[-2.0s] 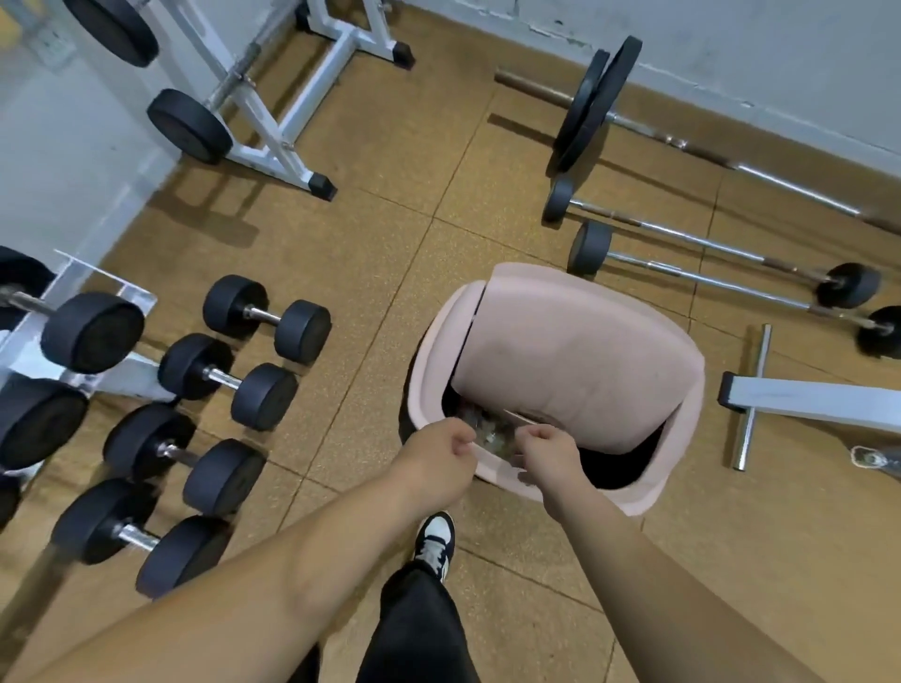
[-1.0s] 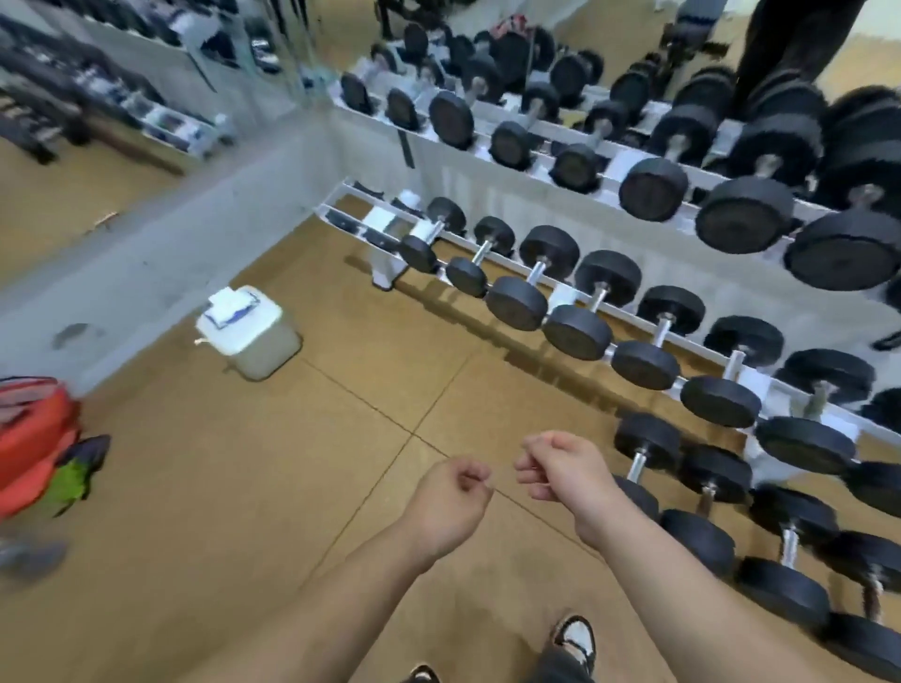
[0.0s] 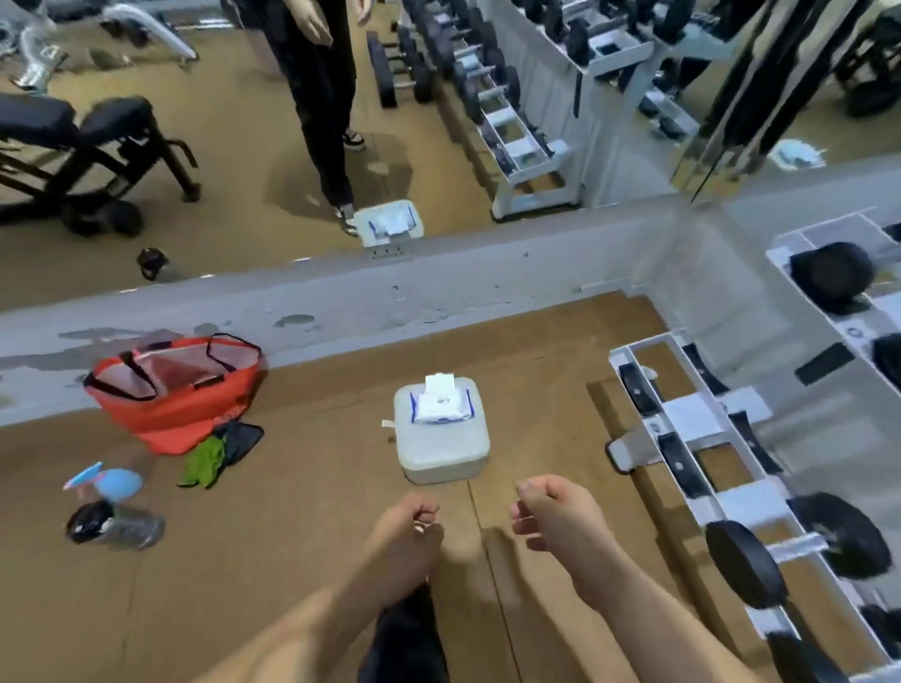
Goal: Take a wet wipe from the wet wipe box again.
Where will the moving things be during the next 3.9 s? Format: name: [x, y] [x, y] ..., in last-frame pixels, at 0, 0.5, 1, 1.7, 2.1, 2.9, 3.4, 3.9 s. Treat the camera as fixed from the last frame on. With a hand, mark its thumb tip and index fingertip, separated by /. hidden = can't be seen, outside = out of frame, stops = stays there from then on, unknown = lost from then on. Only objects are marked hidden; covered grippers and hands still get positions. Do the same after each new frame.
left hand: [435, 536]/[442, 532] [436, 395]/[438, 388] [444, 398]/[444, 391] [440, 393]/[439, 393] [438, 392]/[439, 392] [431, 405]/[443, 396] [429, 395]/[437, 392] [438, 393]/[438, 394]
right hand: [526, 491]/[518, 504] [469, 382]/[471, 376] [448, 399]/[450, 380] [456, 402]/[453, 395] [446, 401]/[449, 390] [440, 400]/[447, 394] stops

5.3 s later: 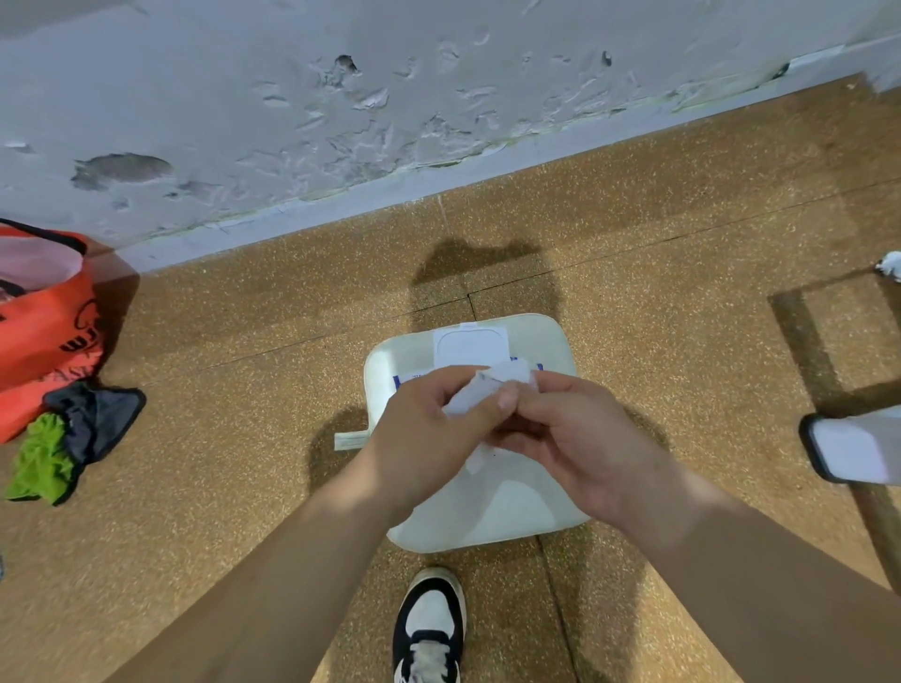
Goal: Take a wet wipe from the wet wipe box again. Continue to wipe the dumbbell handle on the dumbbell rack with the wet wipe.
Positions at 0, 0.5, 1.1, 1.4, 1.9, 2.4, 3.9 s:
white wet wipe: [490, 390] [495, 403] [516, 411] [584, 408] outside hidden hidden
left hand: [511, 386]/[516, 398] [447, 365]/[441, 396] [404, 390]/[421, 370] [411, 395]/[426, 368] outside unknown
right hand: [498, 401]/[483, 397] [557, 428]/[546, 423] [617, 436]/[599, 413] [596, 426]/[590, 401] unknown

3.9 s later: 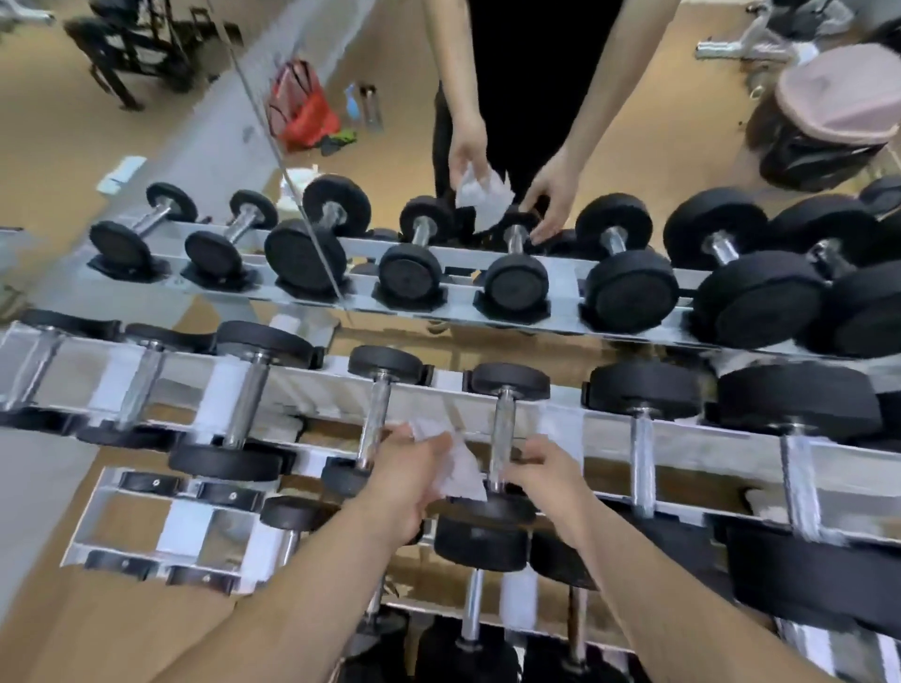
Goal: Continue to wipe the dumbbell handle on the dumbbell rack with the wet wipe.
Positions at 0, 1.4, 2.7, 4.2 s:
white wet wipe: [450, 462] [520, 420] [514, 438] [479, 434]
left hand: [448, 436]/[443, 430] [519, 392]/[511, 405] [517, 433]/[513, 436] [492, 442]/[482, 440]
right hand: [500, 466]/[507, 454] [497, 489]/[530, 462] [496, 490]/[520, 465] [502, 457]/[514, 448]

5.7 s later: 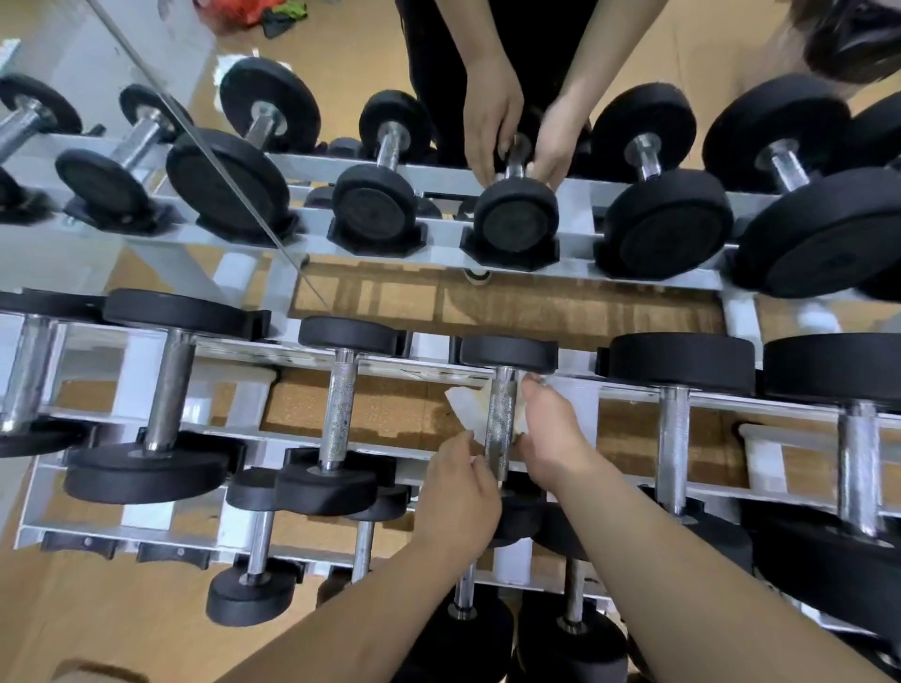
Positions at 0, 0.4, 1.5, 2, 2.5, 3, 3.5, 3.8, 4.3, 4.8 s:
white wet wipe: [476, 411] [483, 446] [492, 435] [517, 403] [504, 416] [503, 451] [637, 487] [759, 525] [816, 531] [709, 461]
left hand: [475, 457]/[470, 427] [467, 466]/[439, 425] [443, 464]/[435, 432] [515, 416]/[485, 380] [505, 436]/[495, 444] [486, 480]/[486, 473] [664, 506]/[654, 490] [802, 551]/[762, 542] [810, 575]/[806, 534] [678, 428]/[667, 443]
right hand: [520, 373]/[497, 386] [512, 416]/[483, 440] [473, 487]/[467, 447] [588, 466]/[567, 432] [578, 474]/[553, 445] [560, 471]/[536, 451] [655, 477]/[645, 472] [802, 496]/[782, 494] [852, 481]/[843, 493] [745, 412]/[741, 421]

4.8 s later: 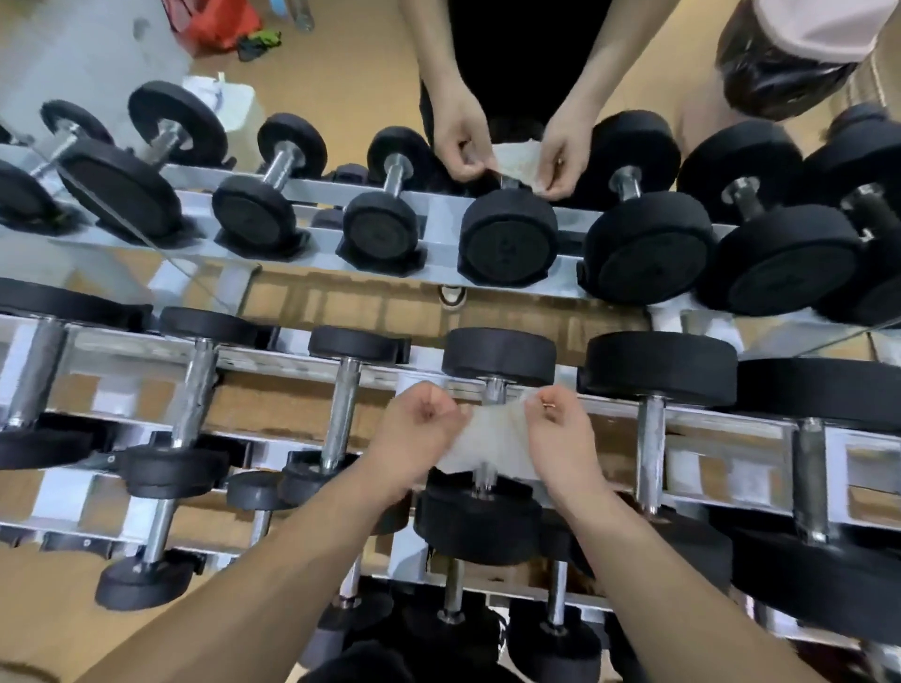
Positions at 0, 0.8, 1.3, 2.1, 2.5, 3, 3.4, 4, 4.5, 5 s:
white wet wipe: [491, 439] [496, 388] [496, 430] [515, 425] [504, 425] [499, 457] [507, 433] [510, 430] [505, 423] [510, 441]
left hand: [466, 410]/[451, 421] [514, 386]/[489, 389] [509, 426]/[489, 434] [522, 405]/[507, 415] [484, 447]/[483, 437] [499, 471]/[503, 448] [512, 409]/[492, 409] [512, 445]/[505, 426] [512, 415]/[508, 403] [502, 435]/[504, 414]
right hand: [531, 399]/[525, 406] [535, 462]/[525, 458] [543, 454]/[529, 444] [519, 432]/[507, 438] [523, 423]/[521, 427] [530, 458]/[534, 446] [537, 485]/[532, 451] [534, 486]/[534, 442] [538, 482]/[537, 437] [528, 437]/[536, 412]

